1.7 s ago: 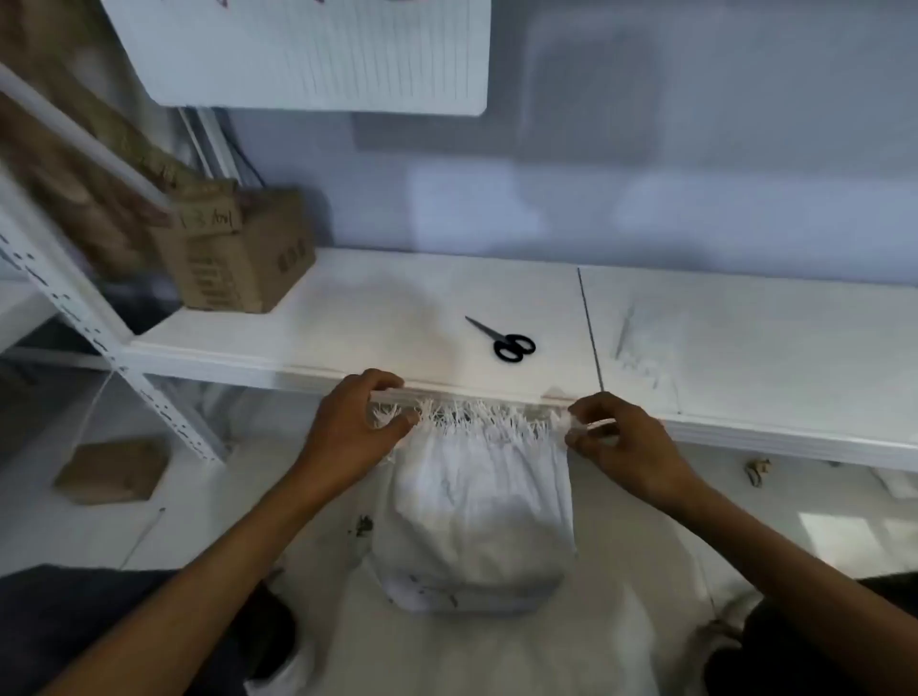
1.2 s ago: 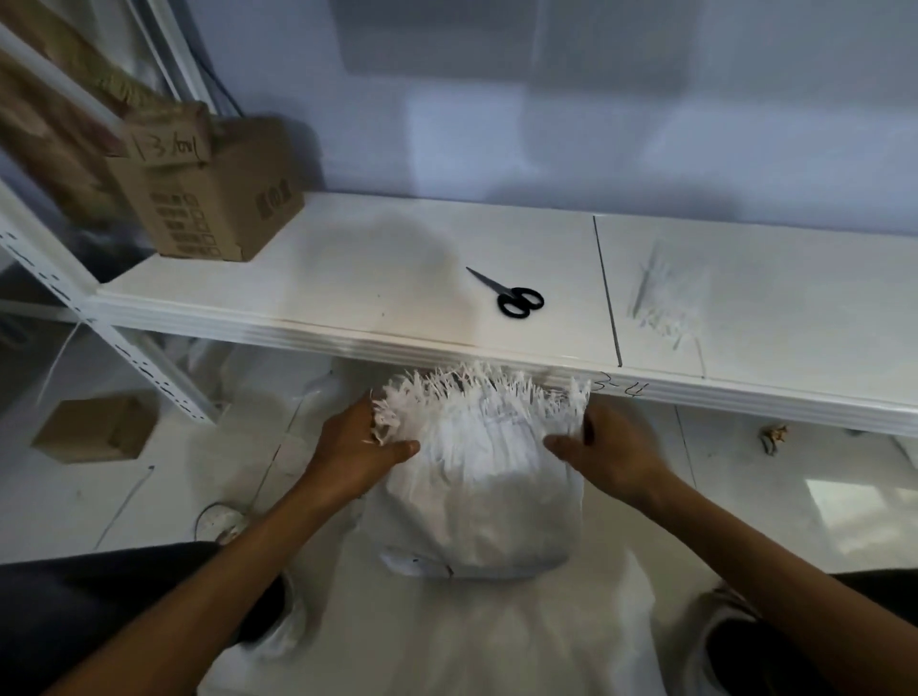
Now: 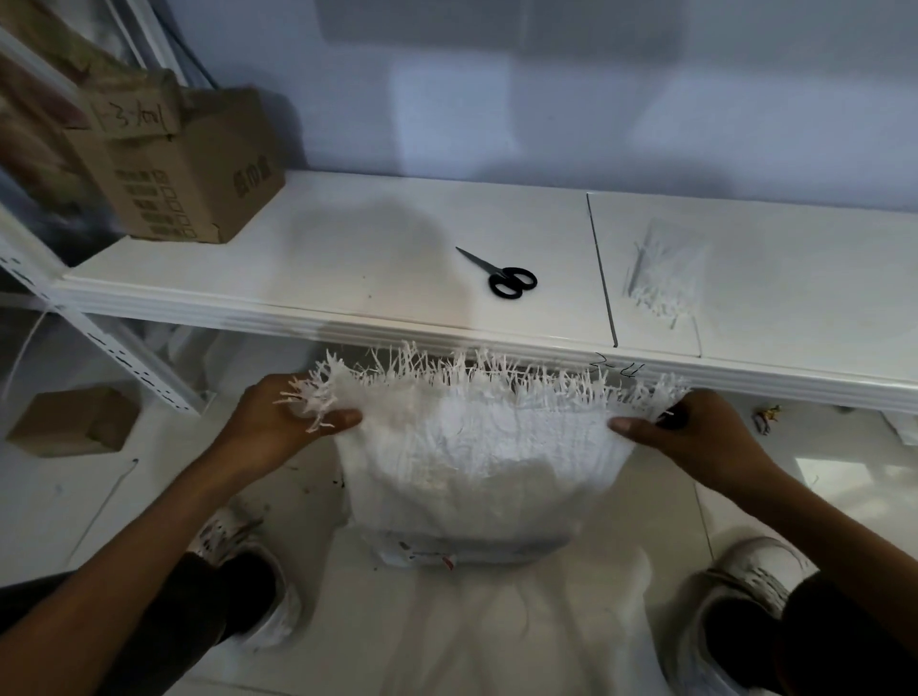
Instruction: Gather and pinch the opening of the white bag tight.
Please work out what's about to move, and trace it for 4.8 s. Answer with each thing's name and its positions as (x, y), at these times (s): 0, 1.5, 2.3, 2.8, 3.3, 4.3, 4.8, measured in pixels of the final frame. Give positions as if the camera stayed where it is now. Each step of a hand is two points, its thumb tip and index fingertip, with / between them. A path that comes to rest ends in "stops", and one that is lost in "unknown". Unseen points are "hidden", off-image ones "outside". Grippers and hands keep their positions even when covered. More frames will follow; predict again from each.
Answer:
white woven bag: (480, 462) (485, 463) (483, 464) (495, 479) (492, 488) (497, 510) (509, 513)
left hand: (364, 418)/(342, 421) (355, 383)/(367, 362) (412, 410)/(407, 388) (447, 406)/(456, 425) (470, 415)/(467, 390) (540, 459)/(521, 420) (518, 427)/(525, 399)
right hand: (613, 425)/(681, 445) (625, 393)/(612, 424) (569, 414)/(560, 400) (548, 412)/(525, 405) (512, 409)/(506, 391) (602, 387)/(517, 387) (606, 410)/(541, 408)

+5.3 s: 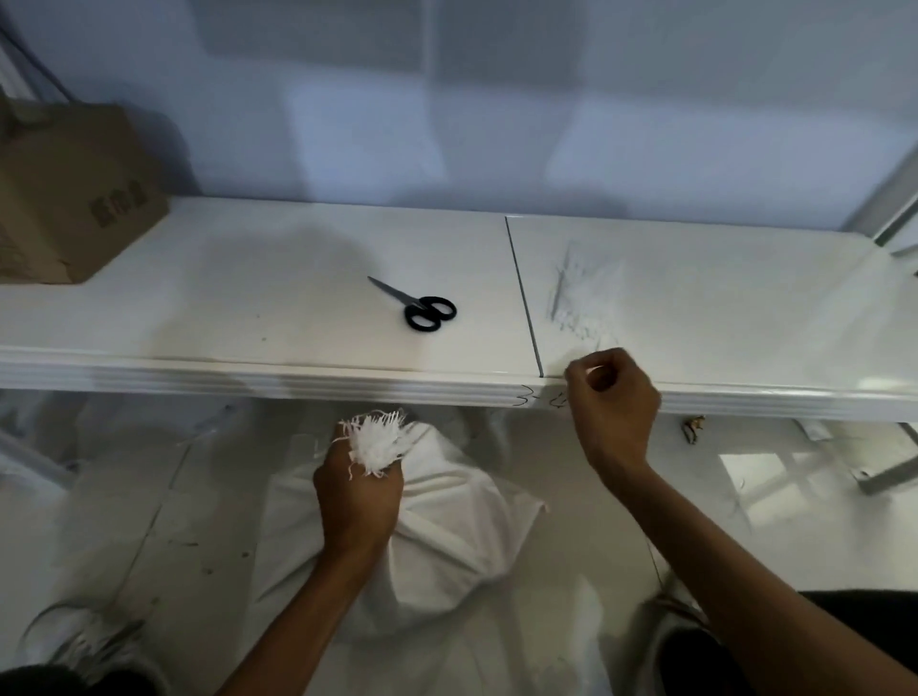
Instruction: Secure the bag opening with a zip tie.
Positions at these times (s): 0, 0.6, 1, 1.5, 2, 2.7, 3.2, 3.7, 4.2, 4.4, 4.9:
white woven bag: (416, 524) (397, 547) (390, 549) (382, 566) (392, 565) (395, 559) (368, 562) (362, 559) (367, 577) (373, 583) (372, 565)
white zip tie: hidden hidden (675, 309) (437, 424) (433, 477) (426, 499) (393, 511) (376, 511) (368, 551) (373, 559) (382, 524)
left hand: (388, 449)/(375, 428) (379, 469)/(368, 443) (388, 446)/(380, 445) (424, 481)/(414, 467) (412, 480)/(428, 445) (408, 469)/(422, 437) (391, 512)/(379, 447) (284, 475)/(326, 452) (339, 555)/(344, 544) (359, 555)/(369, 542) (372, 503)/(375, 499)
right hand: (580, 363)/(582, 371) (625, 350)/(635, 373) (705, 310)/(701, 311) (507, 447)/(487, 441) (426, 490)/(415, 491) (448, 496)/(443, 507) (412, 527)/(409, 532) (397, 519)/(400, 527) (385, 548)/(386, 536) (386, 557)/(382, 545) (381, 536)/(389, 530)

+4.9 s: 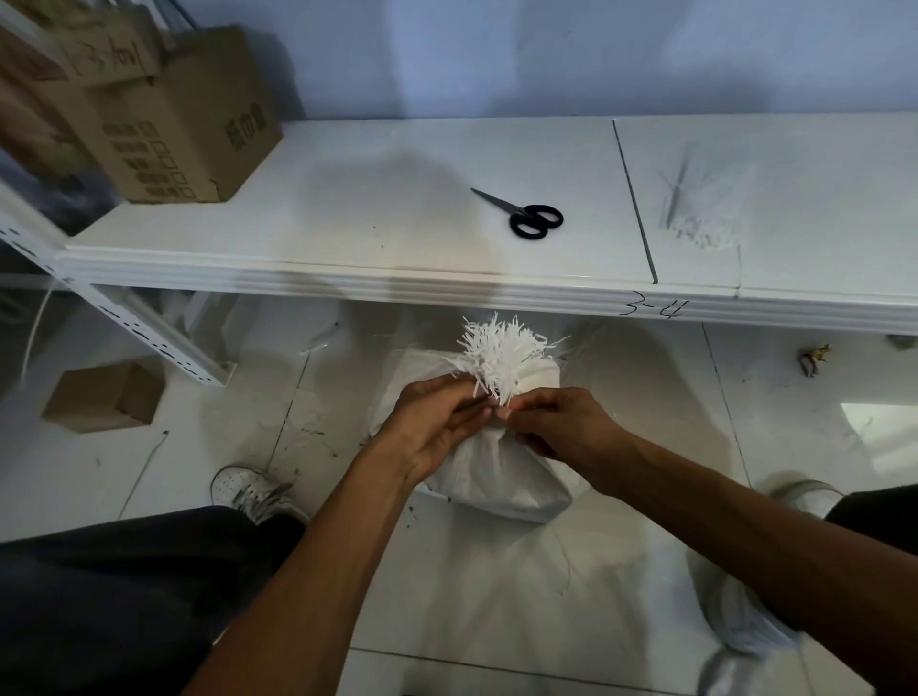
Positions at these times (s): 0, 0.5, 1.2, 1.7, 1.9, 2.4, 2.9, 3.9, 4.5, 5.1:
white woven bag: (488, 442) (486, 446) (481, 446) (481, 449) (479, 448) (481, 450) (477, 450) (477, 439) (474, 434) (506, 427)
white zip tie: (496, 409) (504, 404) (499, 408) (497, 408) (497, 409) (498, 409) (494, 409) (496, 408) (495, 406) (535, 378)
left hand: (485, 391)/(489, 387) (488, 374)/(492, 374) (496, 406)/(494, 394) (495, 402)/(493, 390) (496, 406)/(494, 393) (497, 411)/(494, 399) (489, 409)/(489, 394) (486, 397)/(438, 370) (481, 399)/(452, 378) (517, 407)/(482, 338)
right hand: (496, 419)/(502, 415) (496, 421)/(496, 422) (501, 410)/(498, 409) (498, 409)/(495, 410) (499, 411)/(498, 411) (498, 410)/(495, 412) (503, 414)/(495, 426) (517, 423)/(516, 436) (506, 432)/(522, 453) (553, 367)/(581, 383)

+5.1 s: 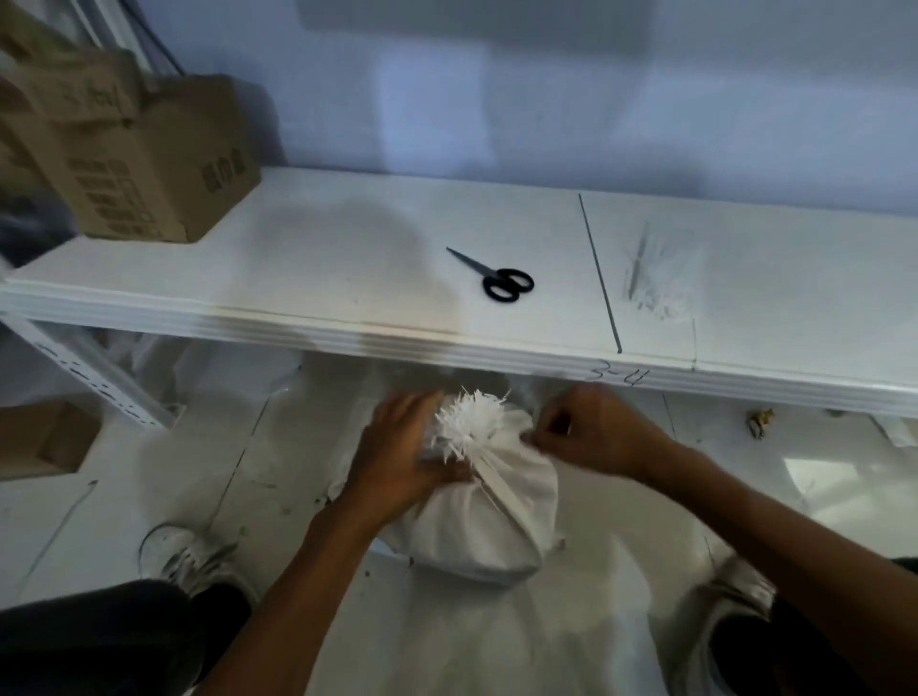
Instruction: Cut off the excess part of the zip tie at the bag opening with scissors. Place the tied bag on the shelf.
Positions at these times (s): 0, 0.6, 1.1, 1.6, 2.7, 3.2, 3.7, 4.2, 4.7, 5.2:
white woven bag: (473, 495) (409, 493) (325, 392) (448, 449) (470, 513) (465, 539) (458, 521) (399, 450) (379, 450) (348, 410)
white zip tie: (505, 443) (439, 407) (418, 194) (543, 216) (491, 317) (498, 361) (465, 315) (409, 319) (387, 345) (337, 223)
black-handled scissors: (493, 276) (498, 278) (624, 293) (544, 424) (561, 437) (581, 422) (647, 399) (597, 297) (517, 297) (522, 294)
left hand: (486, 475)/(453, 399) (432, 425)/(426, 409) (305, 127)/(339, 164) (463, 155)/(460, 258) (495, 224)/(502, 282) (512, 266)/(515, 299) (450, 235)/(464, 312) (415, 276)/(406, 285) (391, 312)/(380, 324) (320, 158)/(348, 182)
right hand: (523, 435)/(550, 452) (497, 280)/(526, 284) (578, 327)/(566, 391) unknown

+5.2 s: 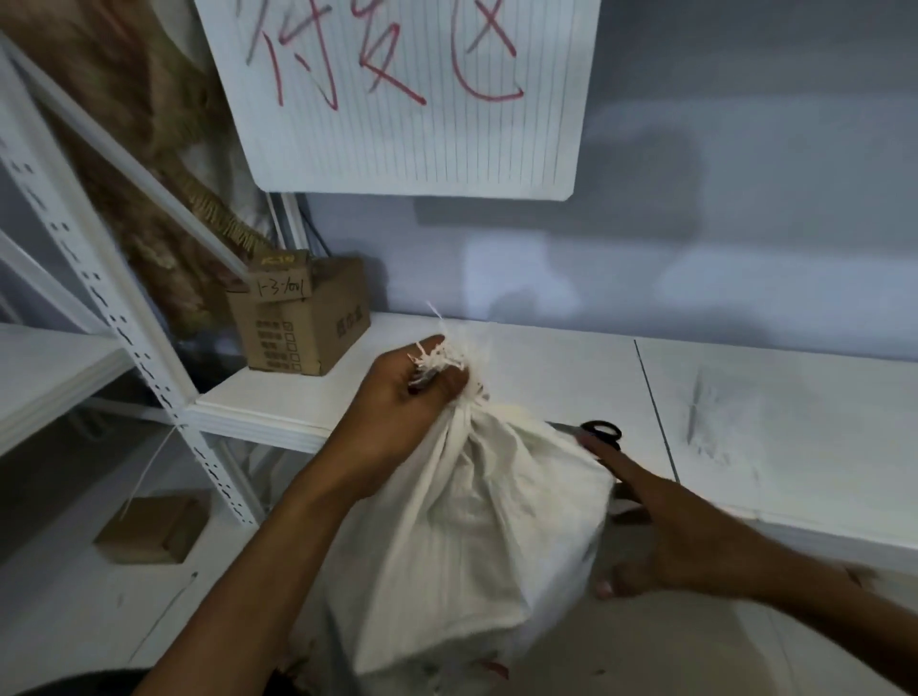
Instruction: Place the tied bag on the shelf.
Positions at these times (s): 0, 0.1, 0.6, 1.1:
white woven bag: (466, 538) (484, 498) (428, 381) (407, 341)
white zip tie: (466, 403) (469, 339) hidden hidden
left hand: (460, 364)/(475, 378) (455, 303)/(478, 322) (435, 229)/(443, 222) (359, 374)/(306, 342)
right hand: (599, 603)/(570, 437) (591, 627)/(590, 441) (488, 436)/(521, 420) (456, 380)/(488, 381)

